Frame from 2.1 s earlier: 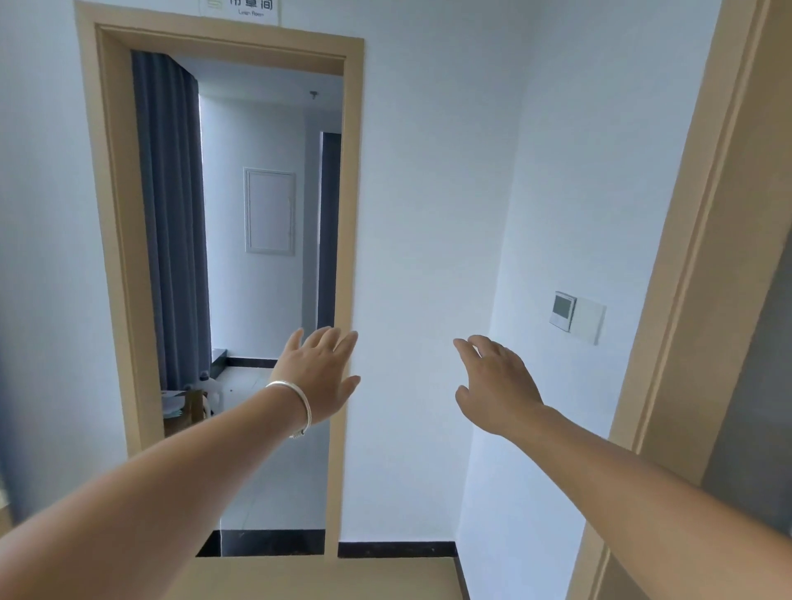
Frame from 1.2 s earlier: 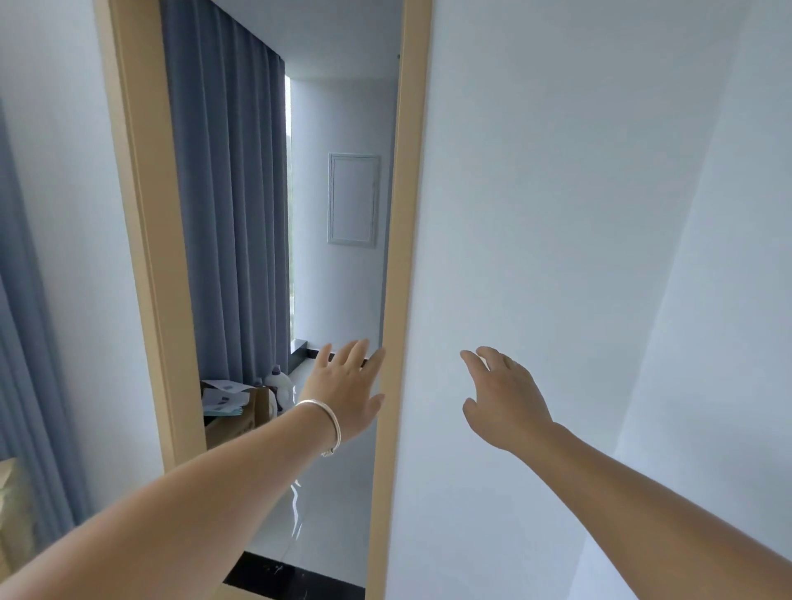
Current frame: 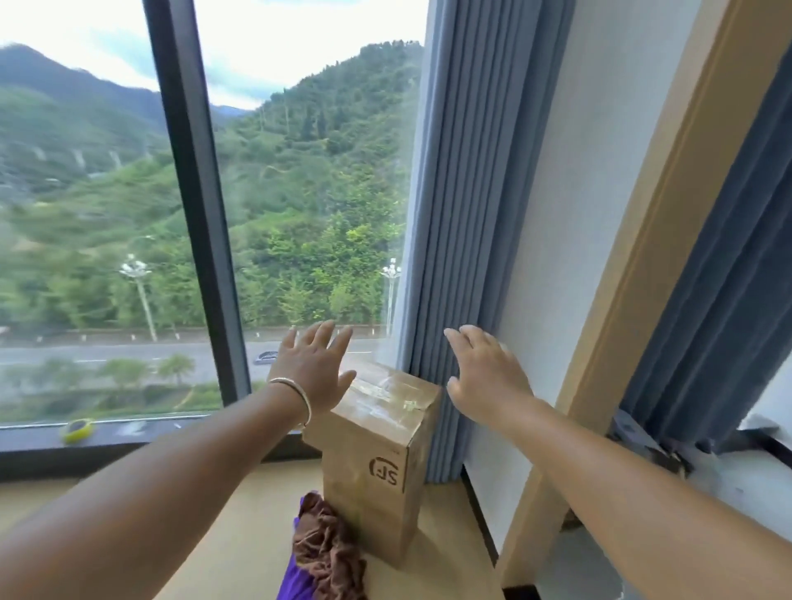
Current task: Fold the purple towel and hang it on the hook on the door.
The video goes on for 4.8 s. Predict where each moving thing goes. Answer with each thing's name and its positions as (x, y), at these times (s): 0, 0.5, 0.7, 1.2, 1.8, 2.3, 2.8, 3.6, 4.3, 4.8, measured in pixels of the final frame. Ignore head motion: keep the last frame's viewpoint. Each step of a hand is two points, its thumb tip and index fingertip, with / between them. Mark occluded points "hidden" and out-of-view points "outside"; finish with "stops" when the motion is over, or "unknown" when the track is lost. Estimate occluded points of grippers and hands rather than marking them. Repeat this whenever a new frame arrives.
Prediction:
purple towel: (295, 579) (295, 579) (295, 579) (295, 579) (295, 579) (295, 576) (274, 560) (107, 558) outside outside
left hand: (357, 365)/(350, 319) (308, 362)/(299, 330) (296, 419)/(287, 390) (277, 575)/(270, 550) outside outside/(275, 595) outside/(238, 599) outside outside outside
right hand: (450, 371)/(449, 325) (371, 344)/(362, 315) (348, 387)/(338, 361) (328, 528)/(318, 511) outside (322, 592)/(317, 575) (317, 575)/(317, 578) (178, 484)/(168, 491) outside outside

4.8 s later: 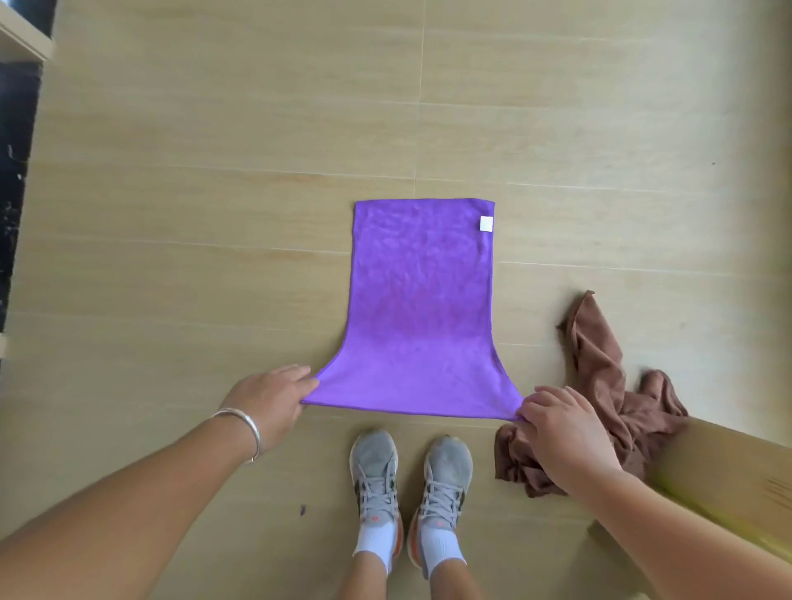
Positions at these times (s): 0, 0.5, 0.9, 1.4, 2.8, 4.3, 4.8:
purple towel: (418, 315) (418, 299) (417, 293) (419, 268) (427, 256) hidden hidden
left hand: (300, 391)/(322, 370) (345, 267)/(335, 273) (388, 270)/(387, 241) (393, 253)/(389, 222) (324, 270)/(327, 237) unknown
right hand: (523, 441)/(526, 437) (498, 272)/(504, 272) (454, 263)/(456, 240) (449, 257)/(453, 230) (525, 268)/(525, 244) unknown

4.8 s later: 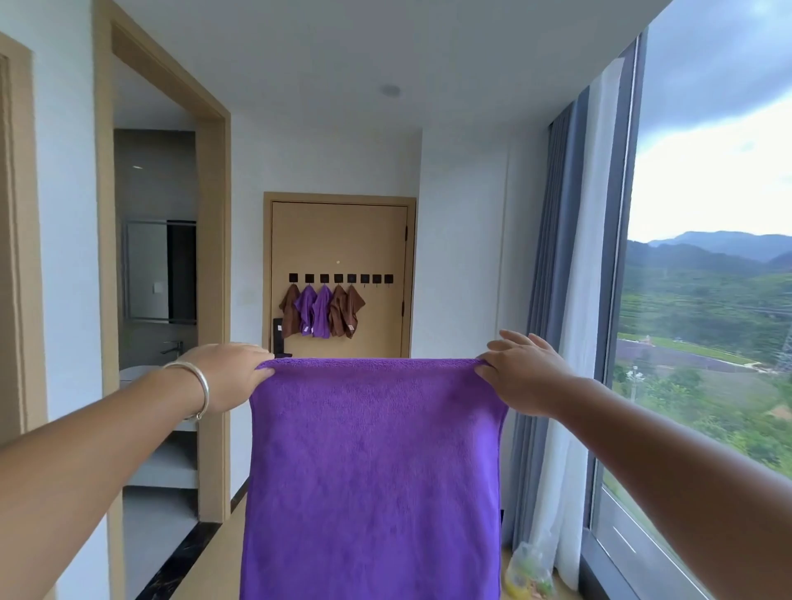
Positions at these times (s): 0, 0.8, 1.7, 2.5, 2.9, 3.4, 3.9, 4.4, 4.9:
purple towel: (375, 480) (335, 388) (351, 351) (340, 328) (347, 319) (345, 320) (349, 314) (359, 305) (361, 304)
left hand: (279, 363)/(268, 384) (282, 330)/(274, 339) (312, 312)/(306, 320) (310, 302)/(307, 306) (321, 295)/(321, 298) (324, 296)/(324, 294) (331, 291)/(332, 289) (337, 287)/(346, 284) (342, 284)/(350, 280)
right hand: (480, 367)/(469, 359) (402, 335)/(400, 335) (392, 314)/(390, 315) (371, 300)/(373, 302) (374, 295)/(376, 298) (372, 299)/(373, 301) (373, 292)/(376, 295) (381, 284)/(381, 287) (377, 283)/(372, 282)

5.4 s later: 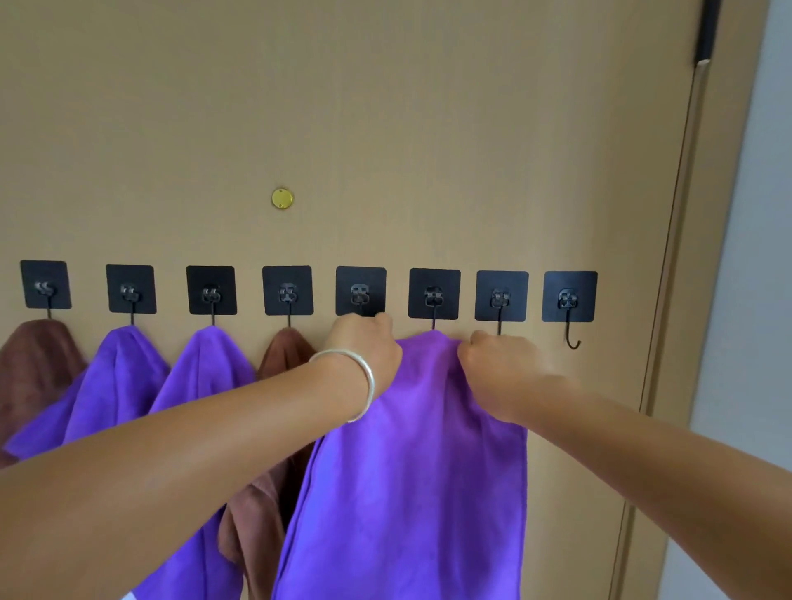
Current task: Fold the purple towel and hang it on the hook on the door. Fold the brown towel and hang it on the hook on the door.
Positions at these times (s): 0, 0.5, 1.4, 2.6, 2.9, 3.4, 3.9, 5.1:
purple towel: (415, 476) (429, 478) (442, 475) hidden hidden hidden hidden hidden
left hand: (367, 345)/(374, 349) (408, 418)/(409, 409) (451, 345)/(446, 352) unknown
right hand: (477, 358)/(468, 357) (455, 398)/(443, 384) (500, 369)/(482, 365) unknown

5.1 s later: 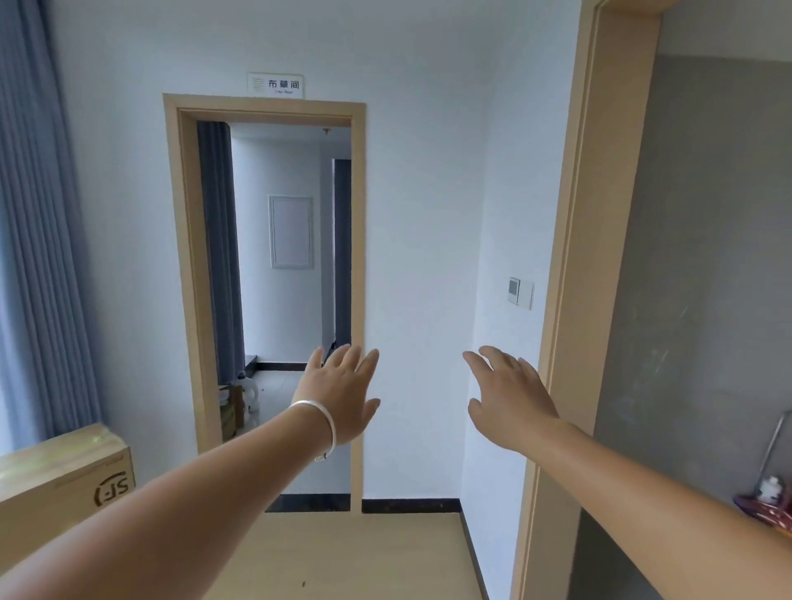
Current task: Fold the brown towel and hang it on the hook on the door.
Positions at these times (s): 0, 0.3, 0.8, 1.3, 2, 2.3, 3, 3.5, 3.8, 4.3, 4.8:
left hand: (381, 393)/(376, 342) (406, 343)/(401, 308) (404, 326)/(400, 300) (379, 299)/(376, 281) (306, 300)/(298, 286) (260, 309)/(251, 293) (115, 349)/(93, 335) (50, 413)/(16, 409) (71, 470)/(35, 480) (142, 536)/(116, 557) outside
right hand: (477, 392)/(467, 347) (483, 348)/(475, 316) (460, 332)/(455, 310) (422, 302)/(419, 285) (340, 295)/(333, 285) (294, 301)/(286, 288) (160, 334)/(143, 322) (90, 389)/(61, 385) (83, 438)/(53, 446) (133, 509)/(108, 526) outside

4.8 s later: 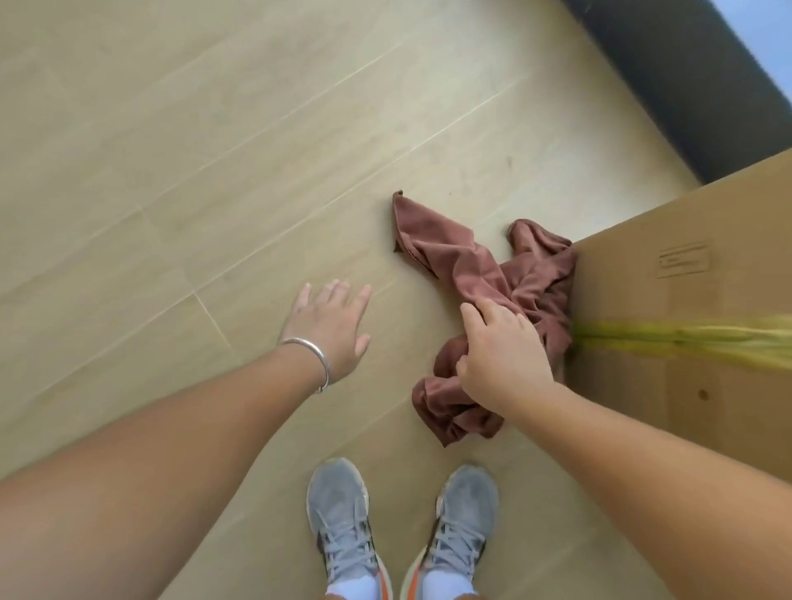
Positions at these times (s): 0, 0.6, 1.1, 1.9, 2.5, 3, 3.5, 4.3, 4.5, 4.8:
brown towel: (468, 272) (468, 272) (452, 249) (448, 271) (468, 257) (91, 140) hidden (149, 327) (222, 347) (238, 342)
left hand: (369, 328)/(365, 277) (390, 256)/(384, 222) (389, 257)/(386, 223) (406, 242)/(396, 211) (407, 232)/(402, 226) (37, 204)/(52, 201) unknown
right hand: (465, 353)/(466, 311) (400, 229)/(413, 202) (396, 227)/(402, 222) (433, 214)/(424, 198) (478, 195)/(476, 194) (423, 37)/(440, 62) unknown

